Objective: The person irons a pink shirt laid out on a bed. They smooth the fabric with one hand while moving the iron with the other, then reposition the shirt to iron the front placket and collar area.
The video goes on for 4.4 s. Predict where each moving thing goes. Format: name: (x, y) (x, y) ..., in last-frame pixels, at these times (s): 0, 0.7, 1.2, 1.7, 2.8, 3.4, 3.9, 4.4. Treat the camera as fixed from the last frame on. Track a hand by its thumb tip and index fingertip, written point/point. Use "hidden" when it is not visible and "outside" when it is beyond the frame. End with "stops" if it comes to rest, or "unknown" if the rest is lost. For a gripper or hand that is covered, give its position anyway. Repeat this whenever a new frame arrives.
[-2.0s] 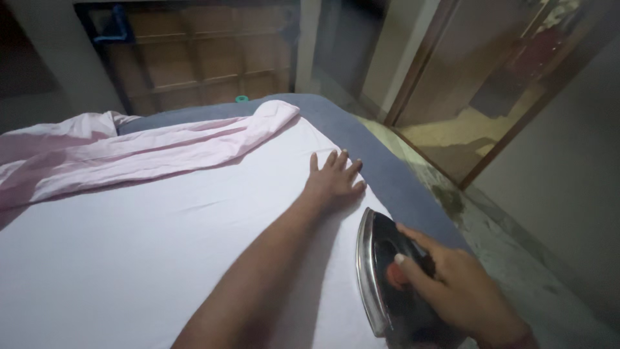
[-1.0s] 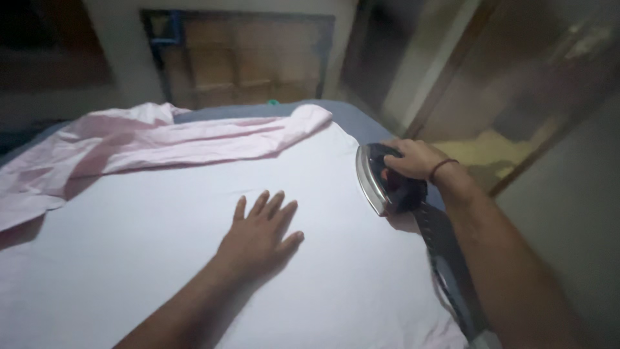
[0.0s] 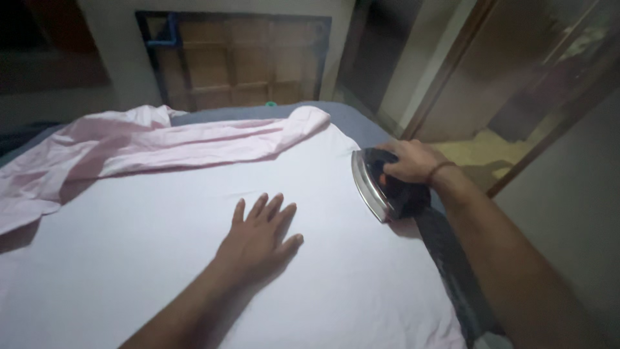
black clothes iron: (389, 184) (390, 218) (355, 155) (373, 180) (379, 199) stops
right hand: (387, 171)/(376, 148) (387, 196)/(376, 173) (351, 134)/(343, 122) (378, 144)/(371, 140) (418, 232)/(420, 207) (442, 271)/(440, 257) (455, 293)/(448, 278) (436, 234)/(430, 218)

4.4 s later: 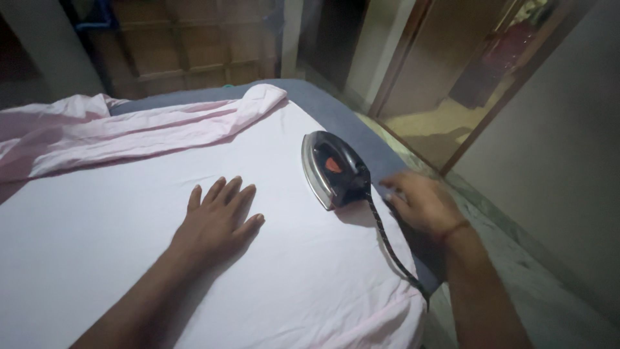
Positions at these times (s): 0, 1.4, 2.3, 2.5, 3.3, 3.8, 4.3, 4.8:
black clothes iron: (335, 171) (335, 171) (354, 181) (394, 222) (413, 230) (405, 197) (367, 230) (362, 205)
right hand: (390, 197)/(385, 182) (374, 184)/(366, 180) (366, 174)/(356, 149) (411, 225)/(400, 189) (406, 210)/(399, 193) (399, 180)/(397, 175) (355, 208)/(345, 181) (357, 184)/(348, 161)

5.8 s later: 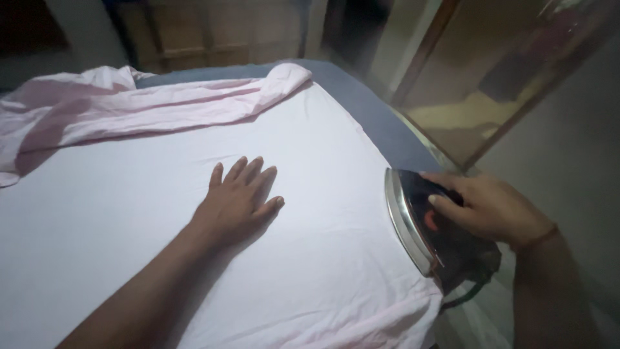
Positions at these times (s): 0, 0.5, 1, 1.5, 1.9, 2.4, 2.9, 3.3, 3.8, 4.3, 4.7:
black clothes iron: (438, 226) (386, 152) (427, 197) (419, 187) (414, 176) (513, 265) (466, 171) (545, 175) (439, 195) (561, 176) outside
pink button-up shirt: (184, 192) (184, 192) (184, 192) (184, 192) (184, 192) (184, 192) (184, 192) (184, 192) (199, 194) stops
left hand: (277, 204)/(269, 170) (279, 204)/(270, 169) (279, 205)/(271, 171) (280, 204)/(272, 171) (280, 202)/(272, 169) (284, 203)/(276, 170) (420, 301)/(410, 244) (434, 313)/(437, 285) outside (404, 284)/(415, 260) (571, 274)/(554, 247)
right hand: (430, 200)/(425, 174) (384, 129)/(382, 118) (424, 172)/(418, 161) (410, 164)/(403, 144) (410, 151)/(406, 137) (521, 244)/(520, 212) (498, 164)/(506, 134) (607, 201)/(578, 169) (475, 202)/(466, 162) (554, 206)/(573, 172) (560, 231)/(582, 199)

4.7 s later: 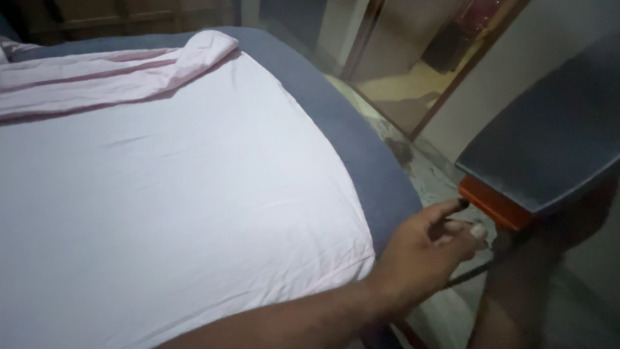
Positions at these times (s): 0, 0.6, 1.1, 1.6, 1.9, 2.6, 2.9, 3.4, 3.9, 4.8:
black clothes iron: (542, 145) (409, 167) (324, 197) (334, 198) (334, 198) (313, 199) (335, 215) (338, 213) (291, 271) (252, 297)
left hand: (480, 231)/(469, 206) (254, 253)/(271, 236) (157, 266)/(157, 223) (155, 263)/(153, 223) (154, 260)/(152, 223) (146, 264)/(151, 219) (146, 267)/(151, 220) (147, 280)/(147, 226) (142, 277)/(138, 233) outside
right hand: (480, 189)/(500, 155) (422, 172)/(429, 126) (329, 174)/(319, 148) (379, 220)/(379, 201) (380, 215)/(382, 197) (331, 210)/(321, 158) (362, 221)/(349, 169) (379, 209)/(348, 170) (346, 243)/(306, 235) (300, 263)/(285, 249)

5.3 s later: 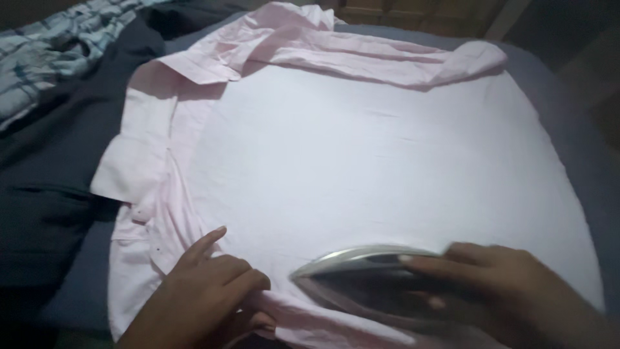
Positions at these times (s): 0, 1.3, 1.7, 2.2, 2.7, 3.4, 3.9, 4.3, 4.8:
black clothes iron: (386, 287) (312, 256) (486, 222) (392, 124) (509, 144) outside outside outside outside
pink button-up shirt: (325, 184) (342, 159) stops
left hand: (265, 331)/(256, 295) (212, 278)/(205, 275) (276, 223)/(277, 194) (307, 162)/(301, 117) (306, 163)/(303, 117) (306, 161)/(295, 120) (304, 163)/(296, 121) (306, 162)/(295, 121) (310, 160)/(298, 123)
right hand: (445, 311)/(410, 270) (326, 258)/(302, 223) (489, 215)/(474, 180) (391, 109)/(385, 83) (520, 124)/(515, 104) outside outside outside outside

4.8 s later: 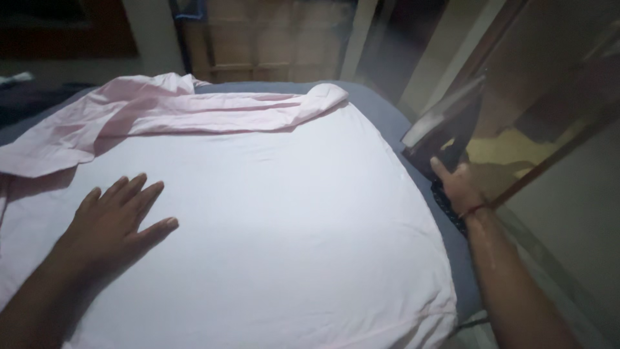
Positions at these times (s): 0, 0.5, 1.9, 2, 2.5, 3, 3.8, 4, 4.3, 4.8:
black clothes iron: (445, 131) (437, 139) (408, 150) stops
pink button-up shirt: (213, 204) (213, 204) (203, 241) (208, 244) (214, 246) (219, 244) (213, 254) (215, 250) (210, 248) (218, 232)
left hand: (173, 225)/(154, 190) (158, 231)/(153, 194) outside outside outside (139, 320)/(117, 313) outside outside outside/(11, 244) (12, 244)/(31, 203)
right hand: (434, 159)/(444, 165) (448, 145)/(478, 128) outside outside outside outside (316, 276)/(317, 267) (331, 275)/(325, 252) (375, 269)/(369, 245) (427, 192)/(424, 185)

